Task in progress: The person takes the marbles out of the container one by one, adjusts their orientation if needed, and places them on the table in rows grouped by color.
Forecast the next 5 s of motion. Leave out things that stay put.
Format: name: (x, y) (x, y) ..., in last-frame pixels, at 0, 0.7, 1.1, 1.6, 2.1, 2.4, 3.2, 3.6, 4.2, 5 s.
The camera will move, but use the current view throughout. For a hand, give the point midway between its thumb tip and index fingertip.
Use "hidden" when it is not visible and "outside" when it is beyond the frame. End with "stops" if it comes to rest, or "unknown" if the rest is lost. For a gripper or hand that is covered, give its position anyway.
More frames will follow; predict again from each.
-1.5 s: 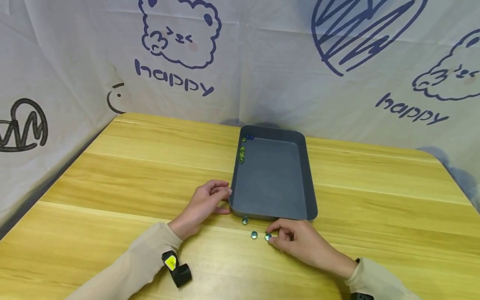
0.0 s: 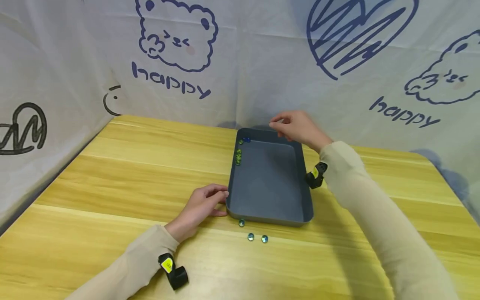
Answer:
dark blue glass marble: (248, 140) (248, 140) (247, 141) (246, 141) (247, 141) (256, 132) (279, 148) (281, 172) (281, 216) (284, 238)
right hand: (267, 127) (252, 138) (247, 140) (246, 142) (249, 140) (255, 135) (274, 149) (277, 172) (280, 212) (282, 234)

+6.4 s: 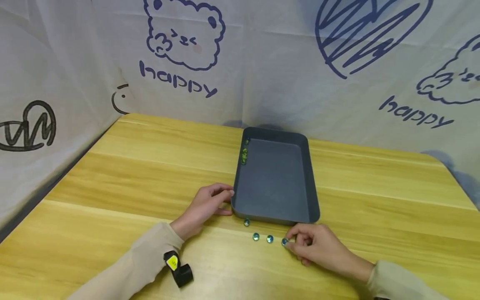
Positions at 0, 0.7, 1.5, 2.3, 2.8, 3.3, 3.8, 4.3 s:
right hand: (282, 240) (280, 239) (280, 238) (278, 238) (281, 237) (296, 204) (266, 153) (257, 129)

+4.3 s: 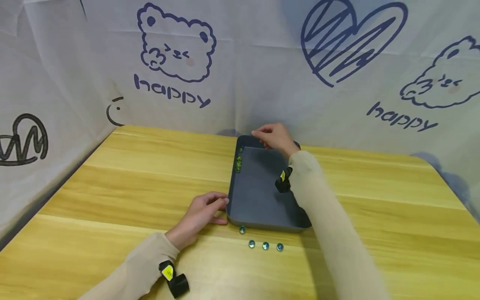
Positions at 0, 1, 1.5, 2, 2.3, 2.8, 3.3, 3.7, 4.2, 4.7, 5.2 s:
light blue glass marble: (242, 148) (242, 148) (240, 149) (240, 150) (241, 150) (246, 143) (249, 137) (258, 149) (261, 173) (269, 194) (276, 206)
right hand: (250, 136) (240, 147) (238, 149) (238, 149) (240, 150) (246, 143) (249, 138) (257, 150) (258, 173) (265, 192) (271, 201)

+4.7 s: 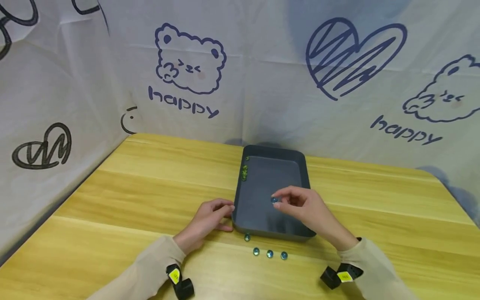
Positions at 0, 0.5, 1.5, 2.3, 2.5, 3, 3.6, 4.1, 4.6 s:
light blue glass marble: (275, 200) (282, 212) (301, 230) (306, 238) (311, 242) (312, 247) (308, 252) (303, 256) (303, 256)
right hand: (270, 199) (276, 208) (296, 225) (300, 231) (305, 235) (307, 241) (302, 247) (298, 249) (296, 250)

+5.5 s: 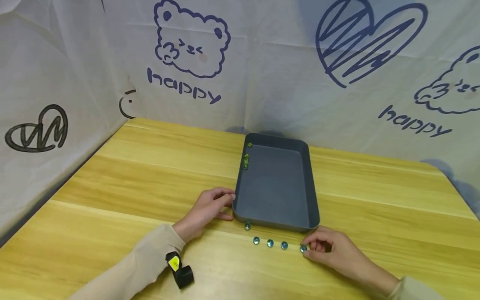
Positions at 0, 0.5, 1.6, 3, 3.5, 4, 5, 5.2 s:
right hand: (298, 245) (299, 242) (301, 241) (301, 240) (303, 237) (304, 235) (307, 233) (320, 220)

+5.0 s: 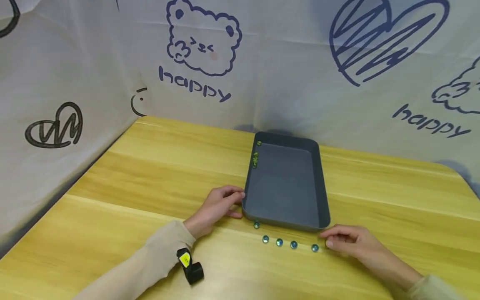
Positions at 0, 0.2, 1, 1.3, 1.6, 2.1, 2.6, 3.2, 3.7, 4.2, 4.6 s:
green glass marble: (254, 165) (254, 165) (254, 165) (254, 165) (254, 165) (254, 165) (254, 164) (254, 166) (266, 149) (275, 148) (273, 166)
right hand: (317, 233) (330, 221) (325, 152) (296, 143) (276, 143) (255, 157) (251, 164) (250, 166) (264, 149) (271, 149) (269, 164)

